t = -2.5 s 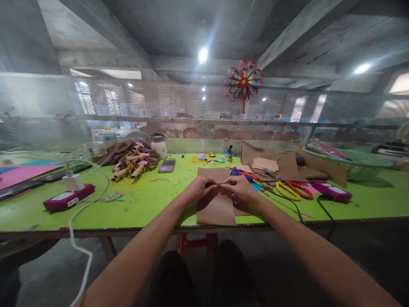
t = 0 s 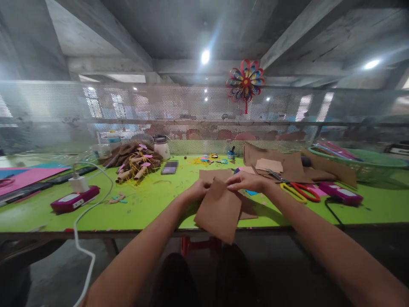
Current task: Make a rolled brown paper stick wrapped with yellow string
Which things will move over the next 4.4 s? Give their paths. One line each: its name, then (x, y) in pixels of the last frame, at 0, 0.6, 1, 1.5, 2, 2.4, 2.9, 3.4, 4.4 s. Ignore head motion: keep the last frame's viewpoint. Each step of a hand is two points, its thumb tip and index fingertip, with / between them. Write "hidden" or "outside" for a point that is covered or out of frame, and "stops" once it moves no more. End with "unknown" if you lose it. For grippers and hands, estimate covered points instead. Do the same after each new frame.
small brown paper sheet: (219, 210) (223, 215) (224, 216) (225, 216) (225, 215) (226, 214) (236, 221) (231, 207) (227, 199)
left hand: (217, 188)/(218, 191) (220, 196)/(218, 197) (221, 197)/(220, 197) (216, 196)/(220, 197) (211, 197)/(220, 199) (210, 197)/(219, 200) (216, 198)/(218, 202) (217, 187)/(218, 194) (217, 184)/(220, 183)
right hand: (229, 191)/(225, 192) (224, 197)/(221, 199) (226, 198)/(227, 200) (232, 198)/(232, 201) (241, 200)/(233, 202) (241, 204)/(233, 202) (237, 201)/(234, 203) (227, 183)/(222, 186) (223, 177)/(219, 176)

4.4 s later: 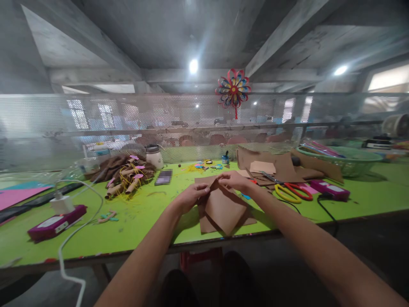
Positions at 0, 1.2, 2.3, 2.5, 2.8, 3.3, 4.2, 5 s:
small brown paper sheet: (225, 206) (223, 217) (218, 217) (217, 217) (216, 217) (217, 217) (219, 219) (217, 215)
left hand: (214, 192)/(217, 191) (216, 198)/(218, 198) (215, 199)/(214, 203) (216, 197)/(214, 202) (214, 198)/(214, 200) (213, 198)/(212, 202) (213, 199)/(210, 204) (209, 197)/(209, 200)
right hand: (220, 183)/(216, 183) (217, 190)/(217, 194) (218, 195)/(222, 201) (218, 195)/(222, 200) (218, 197)/(219, 200) (220, 194)/(222, 199) stops

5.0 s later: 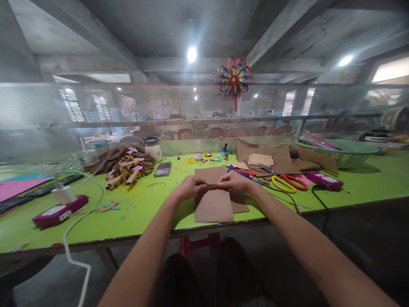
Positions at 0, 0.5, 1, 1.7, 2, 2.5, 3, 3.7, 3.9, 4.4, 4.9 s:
small brown paper sheet: (214, 204) (214, 204) (212, 205) (207, 215) (207, 210) (213, 208) (211, 209) (216, 209) (215, 210) (214, 210) (210, 211)
right hand: (218, 187)/(220, 190) (217, 187)/(221, 192) (213, 188)/(219, 194) (211, 191)/(209, 198) (212, 190)/(208, 195) (215, 189)/(214, 193) (215, 189)/(212, 193) (218, 192)/(219, 195) stops

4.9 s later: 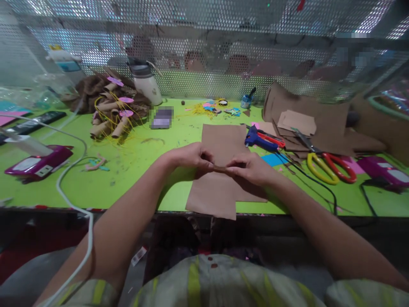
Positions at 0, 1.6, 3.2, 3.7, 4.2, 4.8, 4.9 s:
small brown paper sheet: (213, 191) (233, 163) (213, 176) (210, 183) (211, 184) (217, 188) (217, 188)
left hand: (211, 169)/(212, 170) (213, 160)/(220, 161) (198, 157)/(206, 152) (210, 151)/(215, 151) (211, 159)/(213, 158) (208, 165)/(208, 164) (210, 165)/(210, 164)
right hand: (229, 171)/(226, 173) (236, 156)/(229, 153) (218, 161)/(222, 164) (215, 165)/(216, 160) (215, 164)/(216, 163) (221, 165)/(220, 165) (221, 166)/(219, 166)

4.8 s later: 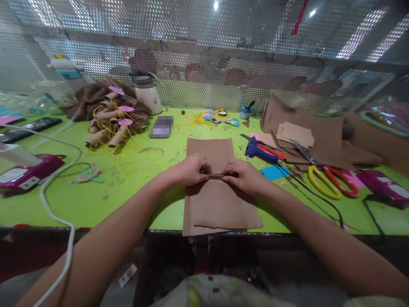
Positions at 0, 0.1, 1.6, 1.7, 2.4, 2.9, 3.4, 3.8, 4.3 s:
right hand: (223, 178)/(222, 178) (223, 178)/(221, 178) (235, 182)/(232, 184) (233, 184)/(231, 185) (233, 176)/(230, 179) (234, 177)/(224, 164) (228, 171)/(229, 180) (229, 173)/(228, 179) (230, 173)/(233, 182)

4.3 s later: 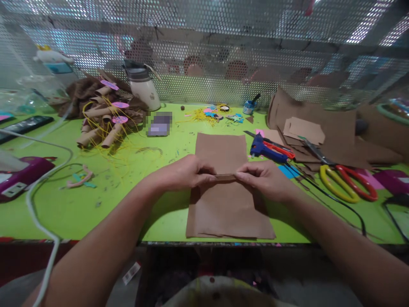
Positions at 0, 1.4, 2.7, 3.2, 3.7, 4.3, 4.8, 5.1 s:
small brown paper sheet: (226, 206) (220, 198) (221, 208) (221, 205) (221, 207) (221, 207) (221, 204) (223, 203)
left hand: (216, 182)/(213, 187) (220, 172)/(222, 178) (220, 180)/(218, 181) (214, 181)/(214, 187) (207, 182)/(211, 187) (218, 182)/(219, 181) (226, 174)/(213, 189) (227, 176)/(222, 186)
right hand: (237, 176)/(239, 185) (241, 180)/(226, 176) (229, 183)/(227, 185) (234, 187)/(230, 189) (240, 190)/(238, 191) (235, 185)/(236, 188) (239, 182)/(230, 183) (237, 179)/(230, 179)

